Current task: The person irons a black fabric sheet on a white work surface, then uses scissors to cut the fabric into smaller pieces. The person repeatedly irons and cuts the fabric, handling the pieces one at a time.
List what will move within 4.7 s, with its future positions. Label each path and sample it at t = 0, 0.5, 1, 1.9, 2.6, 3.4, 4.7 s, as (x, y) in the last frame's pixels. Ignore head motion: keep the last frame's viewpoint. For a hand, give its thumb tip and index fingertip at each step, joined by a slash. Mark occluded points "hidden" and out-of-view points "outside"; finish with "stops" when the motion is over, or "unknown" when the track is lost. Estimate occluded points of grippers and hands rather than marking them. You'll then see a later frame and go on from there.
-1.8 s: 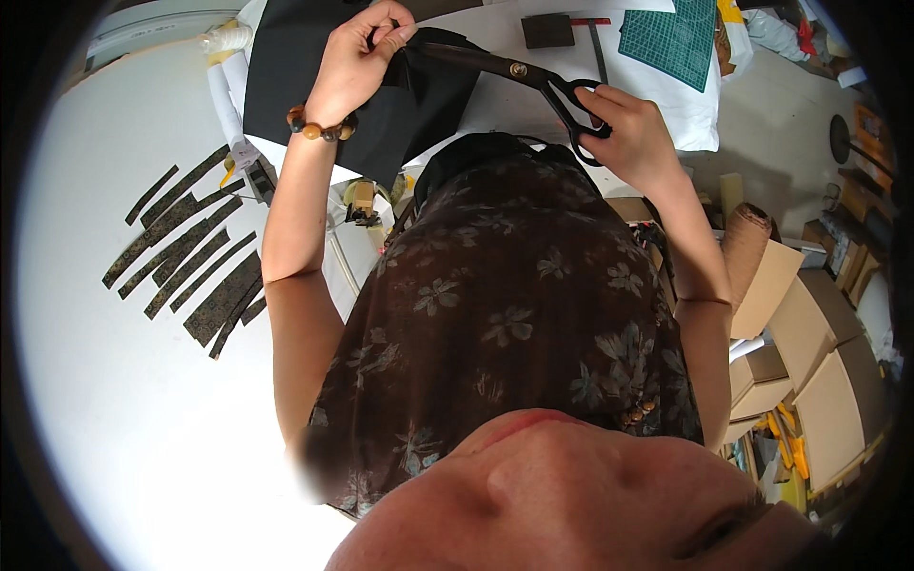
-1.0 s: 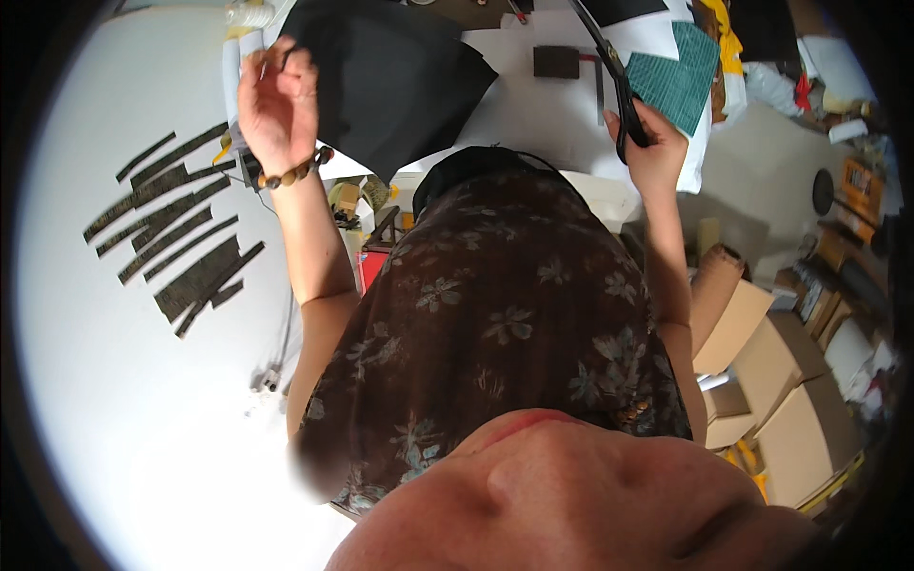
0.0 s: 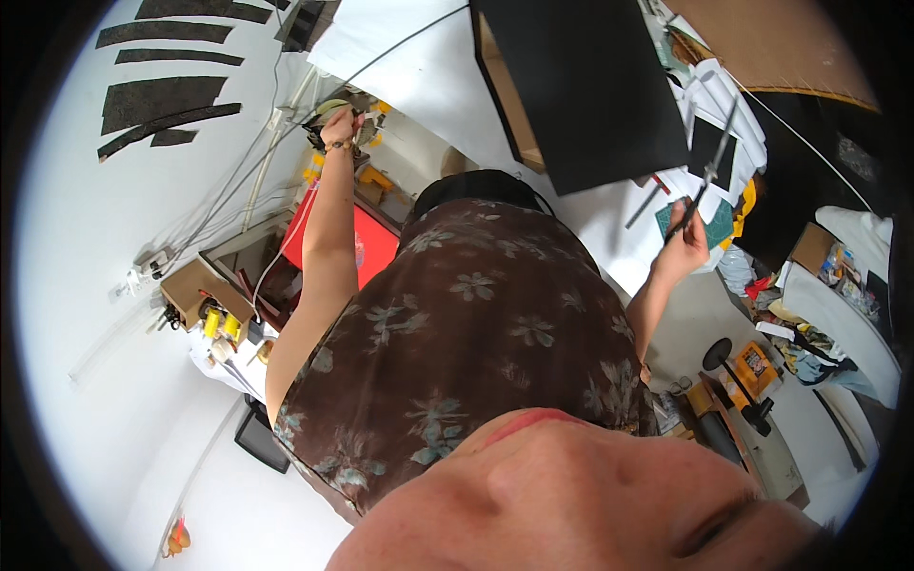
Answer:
large black scissors: (708, 174) (677, 189) (693, 218) (621, 209) (635, 215) stops
left hand: (349, 114)/(348, 109) (296, 175)/(293, 168) (341, 136)/(337, 134) (544, 109)/(543, 104) (613, 129)/(652, 120) (614, 126)/(647, 121) (604, 96)/(636, 70)
right hand: (675, 205)/(686, 199) (659, 224)/(670, 222) (654, 225)/(657, 224) (577, 214)/(598, 211) (609, 201)/(619, 199) (630, 197)/(638, 203) (616, 113)/(698, 119)

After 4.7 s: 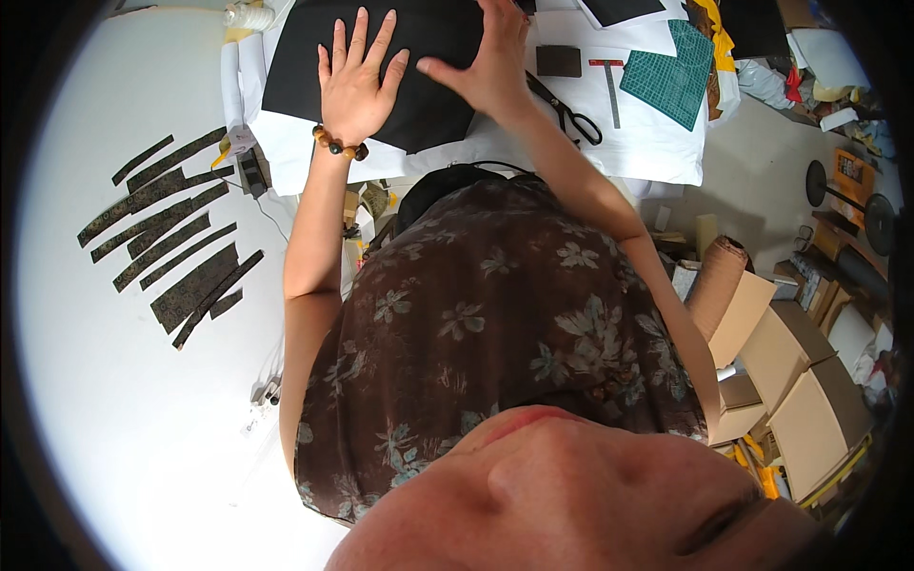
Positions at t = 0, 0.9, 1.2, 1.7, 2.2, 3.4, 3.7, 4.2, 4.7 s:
large black scissors: (558, 107) (558, 107) (558, 107) (558, 107) (558, 107) (558, 107) (558, 107) (559, 105) (525, 176)
black fabric sheet: (378, 69) (364, 54) (377, 67) (370, 77) (373, 82) (371, 89) (368, 85) (368, 87) (357, 109)
left hand: (407, 58)/(401, 16) (244, 109)/(262, 100) (273, 128)/(296, 127) (412, 68)/(400, 29) unknown
right hand: (425, 60)/outside (497, 6)/(456, 14) (467, 14)/(453, 33) outside (429, 51)/(442, 28) (445, 87)/(449, 58) (570, 107)/(575, 97) (568, 139)/(580, 124) (544, 242)/(536, 219)

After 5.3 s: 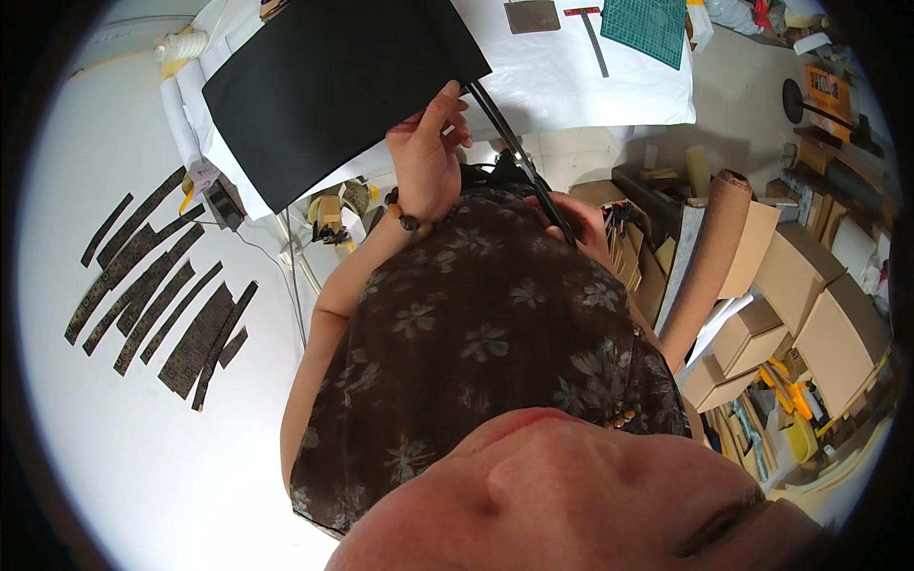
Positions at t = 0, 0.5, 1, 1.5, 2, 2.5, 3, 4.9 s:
large black scissors: (520, 154) (508, 149) (508, 148) (508, 148) (508, 147) (506, 147) (516, 145) (477, 94)
left hand: (448, 93)/(454, 98) (450, 95)/(456, 94) (449, 95)/(455, 93) (448, 93)/(454, 94) (447, 93)/(453, 94) (448, 100)/(457, 105) (450, 99)/(440, 75) (445, 95)/(451, 88)
right hand: (537, 229)/(531, 199) (518, 210)/(506, 192) (517, 212)/(506, 193) (517, 212)/(506, 193) (514, 215)/(506, 196) (511, 215)/(505, 197) (526, 215)/(513, 197) (496, 170)/(485, 149)

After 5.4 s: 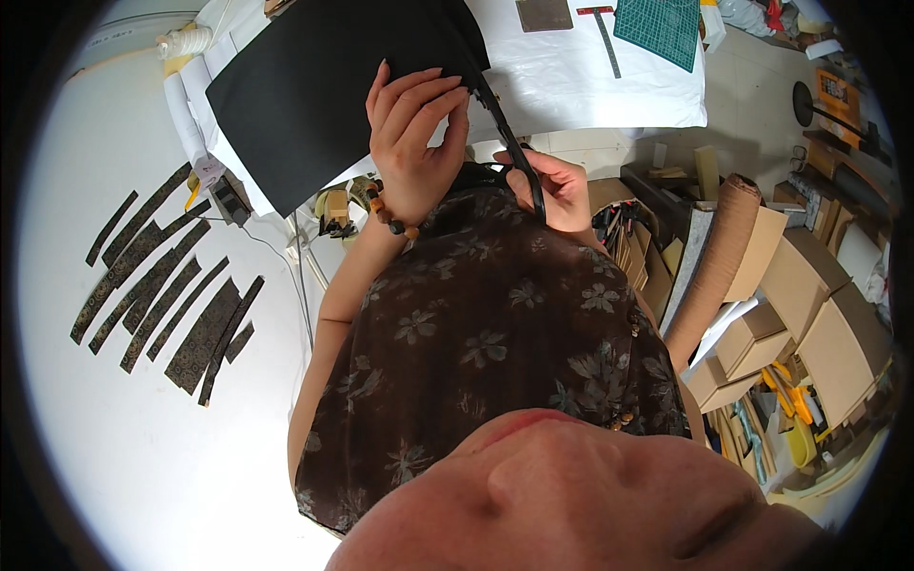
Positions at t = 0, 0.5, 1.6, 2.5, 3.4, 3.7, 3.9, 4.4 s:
large black scissors: (490, 104) (490, 104) (487, 87) (479, 78) (479, 75) (478, 71) (478, 65) (466, 44)
right hand: (508, 180)/(498, 157) (506, 178)/(497, 157) (505, 135)/(487, 131) (490, 127)/(476, 119) (488, 130)/(477, 121) (488, 128)/(476, 122) (503, 128)/(487, 121) (480, 87)/(474, 91)

